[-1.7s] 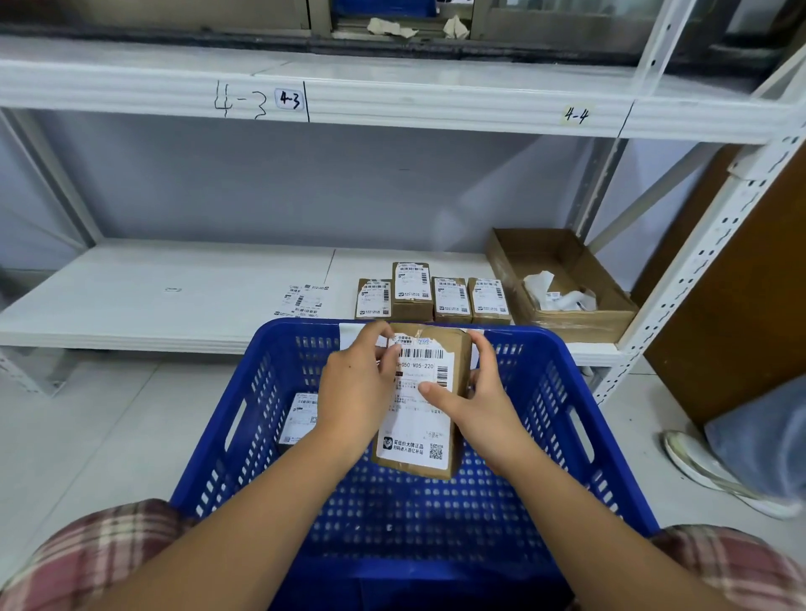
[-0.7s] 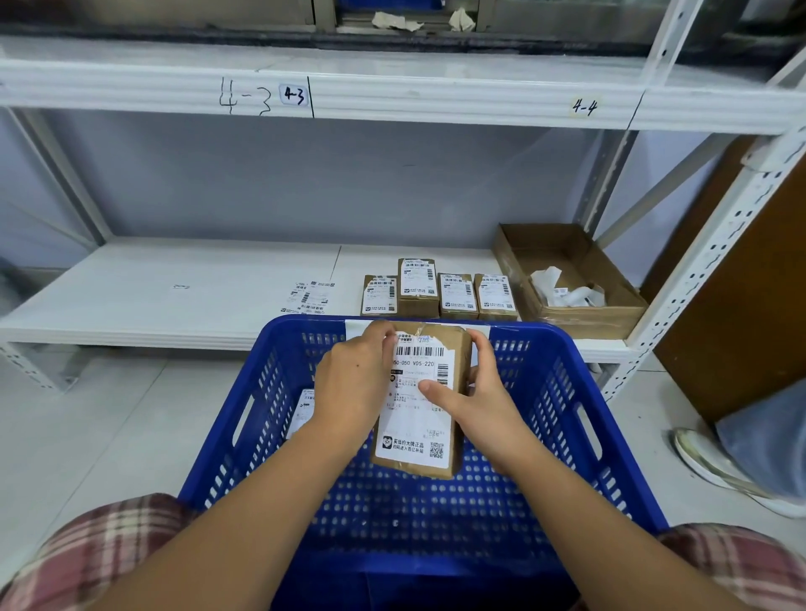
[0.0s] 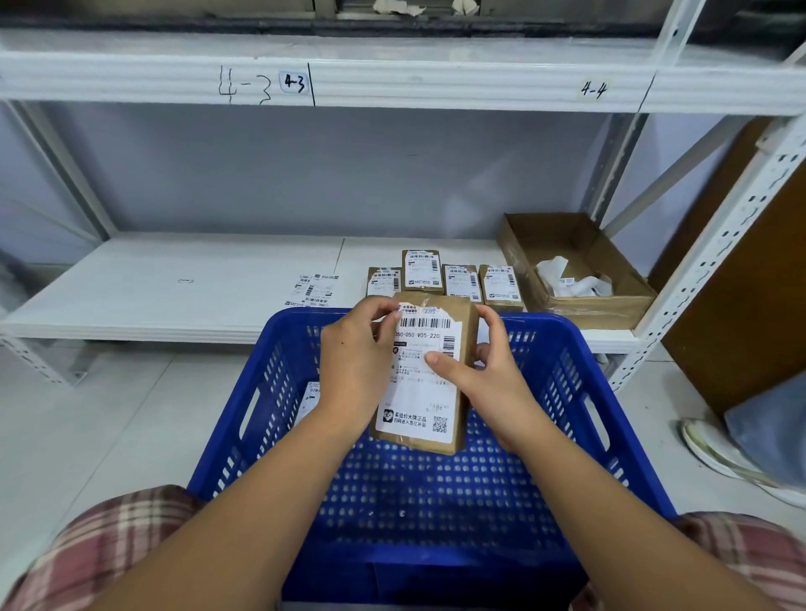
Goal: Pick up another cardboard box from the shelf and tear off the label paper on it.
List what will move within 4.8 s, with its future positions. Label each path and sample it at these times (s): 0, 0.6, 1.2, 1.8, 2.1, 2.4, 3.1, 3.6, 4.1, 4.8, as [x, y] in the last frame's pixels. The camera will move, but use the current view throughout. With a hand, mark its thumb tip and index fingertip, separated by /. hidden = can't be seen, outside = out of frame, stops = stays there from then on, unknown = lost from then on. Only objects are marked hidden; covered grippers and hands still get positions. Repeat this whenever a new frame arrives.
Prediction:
brown taped cardboard box: [424, 373] [425, 377] [420, 370] [470, 353] [468, 349] [465, 358] [469, 362] stops
white printed shipping label: [421, 374] [420, 379] [413, 370] [460, 342] [457, 338] [452, 347] [454, 352] stops
left hand: [395, 310]/[398, 302] [392, 305]/[397, 308] [383, 301]/[389, 295] [479, 403]/[468, 320] [472, 391]/[468, 319] [465, 399]/[463, 330] [468, 405]/[466, 341] [464, 404]/[464, 340] [460, 390]/[471, 338] [459, 397]/[466, 343]
right hand: [424, 355]/[467, 302] [424, 363]/[467, 301] [416, 351]/[469, 299] [476, 312]/[469, 322] [483, 310]/[467, 316] [476, 319]/[467, 324] [478, 323]/[474, 333] [477, 324]/[476, 334] [482, 323]/[488, 335] [478, 321]/[479, 331]

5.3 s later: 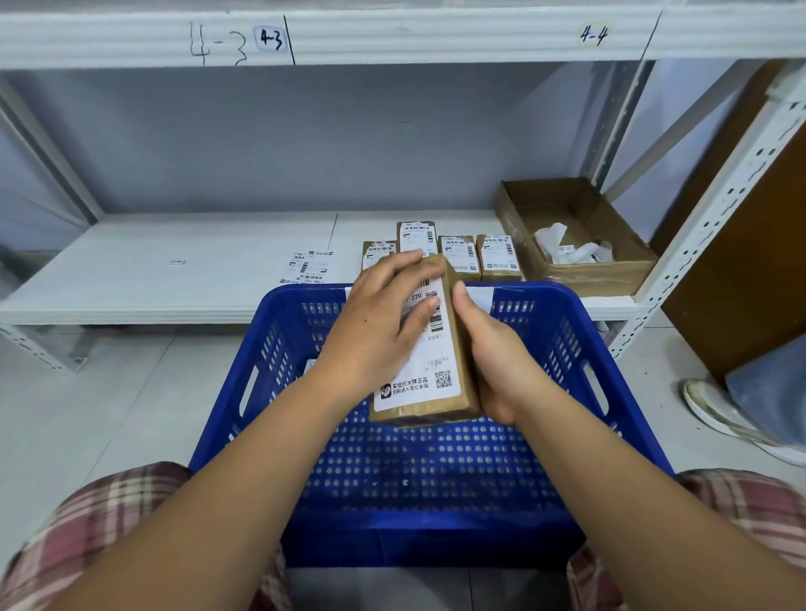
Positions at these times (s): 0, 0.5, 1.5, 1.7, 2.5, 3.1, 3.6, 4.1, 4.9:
brown taped cardboard box: [423, 343] [417, 365] [430, 365] [433, 370] [453, 372] [449, 382] [401, 339] stops
white printed shipping label: [419, 350] [410, 366] [427, 365] [431, 369] [450, 363] [444, 375] [406, 334] [416, 328] [426, 334]
left hand: [435, 297]/[442, 266] [424, 289]/[426, 290] [427, 293]/[425, 289] [432, 287]/[442, 262] [437, 292]/[458, 272] [449, 319]/[448, 323] [383, 278]/[384, 285] [392, 276]/[397, 284] [413, 285]/[407, 287]
right hand: [450, 282]/[417, 301] [431, 298]/[404, 319] [445, 282]/[412, 329] [442, 283]/[411, 328] [452, 293]/[443, 337] [446, 300]/[429, 347] [440, 300]/[425, 312] [454, 290]/[435, 308] [452, 280]/[429, 307]

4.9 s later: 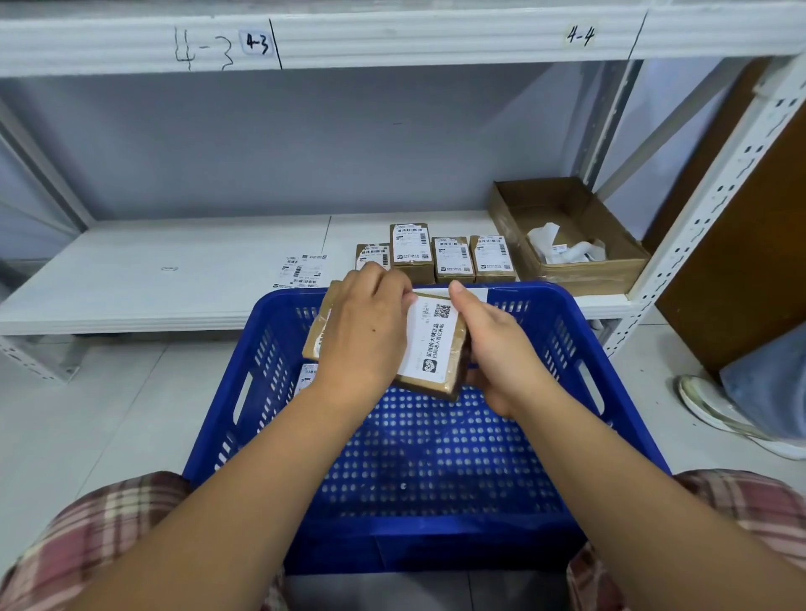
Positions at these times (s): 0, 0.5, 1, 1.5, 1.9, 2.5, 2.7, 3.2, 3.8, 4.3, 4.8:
brown taped cardboard box: [390, 340] [396, 338] [391, 340] [389, 338] [395, 338] [394, 336] [394, 338] [398, 359] [400, 364] [404, 371] [407, 370]
white printed shipping label: [418, 338] [424, 341] [429, 343] [423, 336] [429, 340] [423, 327] [426, 331] [429, 353] [419, 362] [419, 362] [415, 368]
left hand: [404, 289]/[399, 291] [412, 297]/[413, 307] [438, 299]/[437, 294] [414, 281]/[415, 288] [423, 292]/[423, 301] [416, 289]/[407, 295] [417, 297]/[410, 303] [427, 314]/[418, 321] [430, 312]/[421, 320] [452, 326]/[455, 272] [432, 311]/[430, 314]
right hand: [443, 283]/[421, 310] [463, 277]/[437, 304] [458, 276]/[422, 302] [444, 289]/[434, 270] [450, 289]/[441, 276] [443, 290]/[436, 268] [447, 296]/[438, 274] [443, 300]/[429, 314] [444, 302]/[433, 319] [440, 304]/[429, 324] [436, 304]/[421, 312]

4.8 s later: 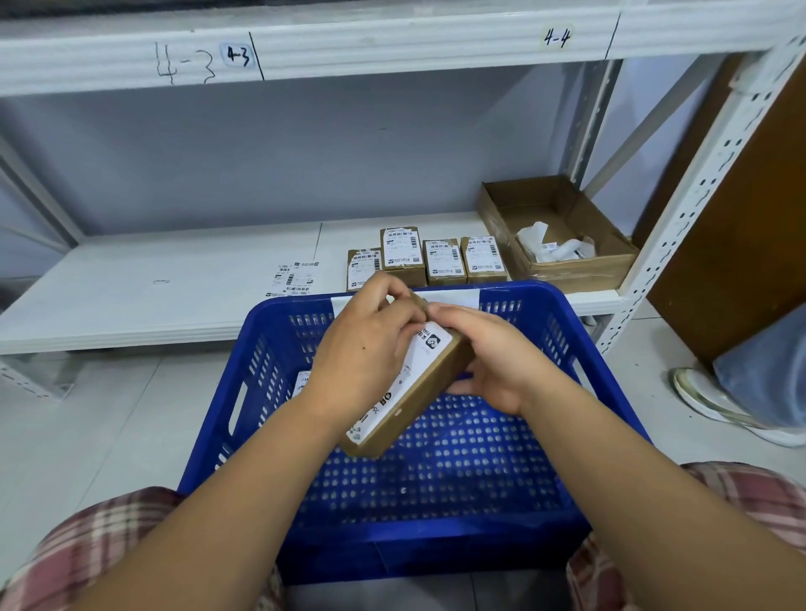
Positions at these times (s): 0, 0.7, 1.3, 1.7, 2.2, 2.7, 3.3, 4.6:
brown taped cardboard box: [398, 374] [411, 371] [417, 372] [410, 361] [419, 361] [438, 342] [440, 292] [403, 319]
white printed shipping label: [405, 372] [411, 377] [416, 383] [407, 379] [417, 378] [432, 358] [395, 306] [360, 273]
left hand: [420, 315]/[418, 317] [431, 324]/[421, 329] [432, 318]/[432, 325] [437, 339]/[443, 287] [429, 334]/[441, 322] [430, 334]/[449, 317] [381, 297]/[381, 314] [371, 281]/[363, 278]
right hand: [424, 308]/[410, 316] [436, 299]/[428, 315] [443, 296]/[430, 308] [432, 292]/[426, 300] [434, 306]/[433, 310] [458, 292]/[454, 301] [465, 270]/[488, 261] [388, 348]/[443, 312]

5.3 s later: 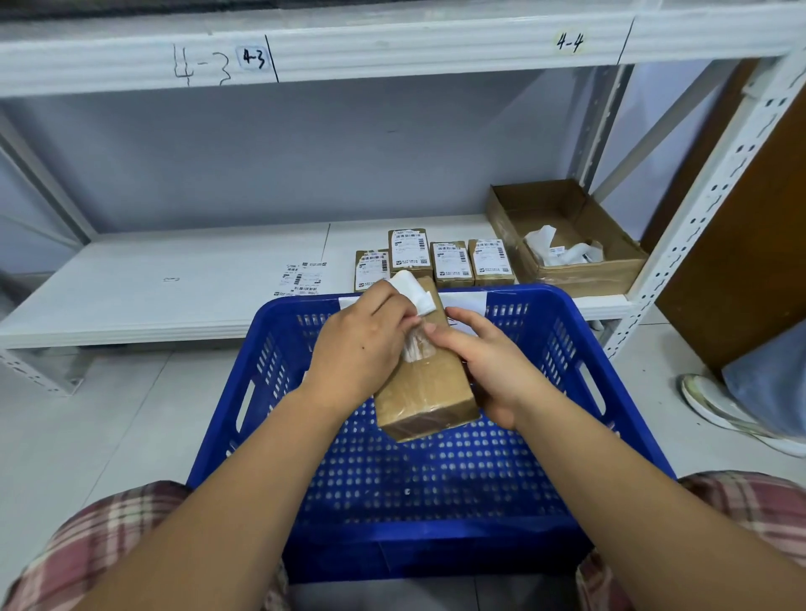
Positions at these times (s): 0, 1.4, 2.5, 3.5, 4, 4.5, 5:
brown taped cardboard box: [421, 359] [425, 356] [421, 373] [425, 374] [434, 360] [433, 341] [434, 337]
white printed shipping label: [411, 294] [402, 296] [362, 300] [371, 297] [335, 262] hidden hidden
left hand: [415, 310]/[405, 316] [402, 302]/[403, 276] [349, 274]/[365, 276] [361, 293]/[376, 292] [336, 273]/[334, 242] [384, 299]/[376, 271] [400, 314]/[401, 328]
right hand: [420, 326]/[432, 309] [430, 321]/[433, 312] [426, 342]/[415, 318] [430, 342]/[414, 323] [435, 333]/[449, 305] [458, 303]/[419, 327] [461, 299]/[419, 315]

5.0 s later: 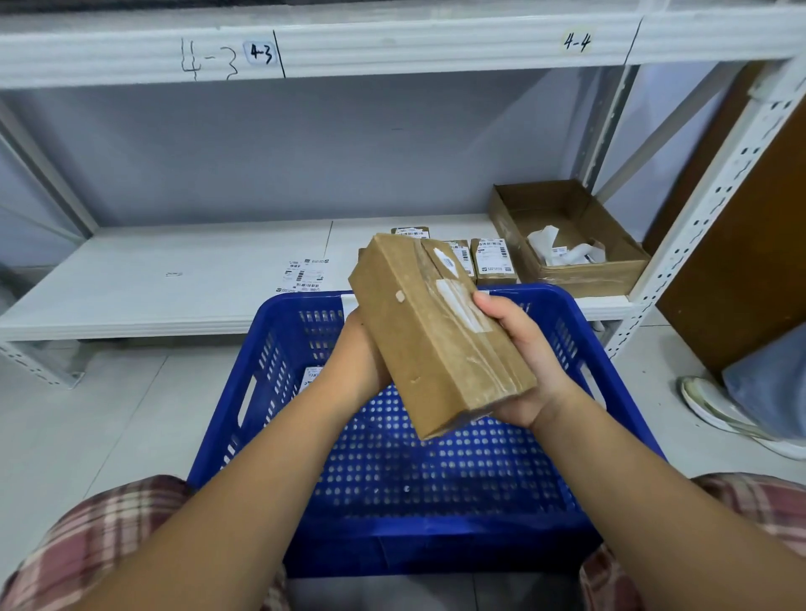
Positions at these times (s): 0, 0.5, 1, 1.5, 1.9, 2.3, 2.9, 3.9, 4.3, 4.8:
brown taped cardboard box: [438, 334] [430, 352] [420, 343] [423, 341] [423, 343] [422, 343] [428, 340] [431, 331] [428, 339] [421, 344]
white printed shipping label: hidden hidden [479, 286] [476, 274] [483, 273] [479, 273] [481, 265] [494, 261] [489, 267] [475, 267]
left hand: [404, 310]/[405, 324] [343, 266]/[356, 259] [399, 293]/[394, 266] [415, 292]/[413, 278] [412, 293]/[422, 294] [410, 295]/[408, 271] [414, 288]/[416, 271] [407, 288]/[409, 263] [412, 290]/[412, 275] [404, 281]/[409, 283]
right hand: [467, 296]/[424, 312] [442, 320]/[417, 327] [399, 331]/[458, 274] [400, 345]/[456, 273] [406, 347]/[466, 274] [405, 348]/[463, 274] [403, 343]/[465, 268] [408, 333]/[477, 262] [406, 342]/[469, 268] [398, 349]/[458, 271]

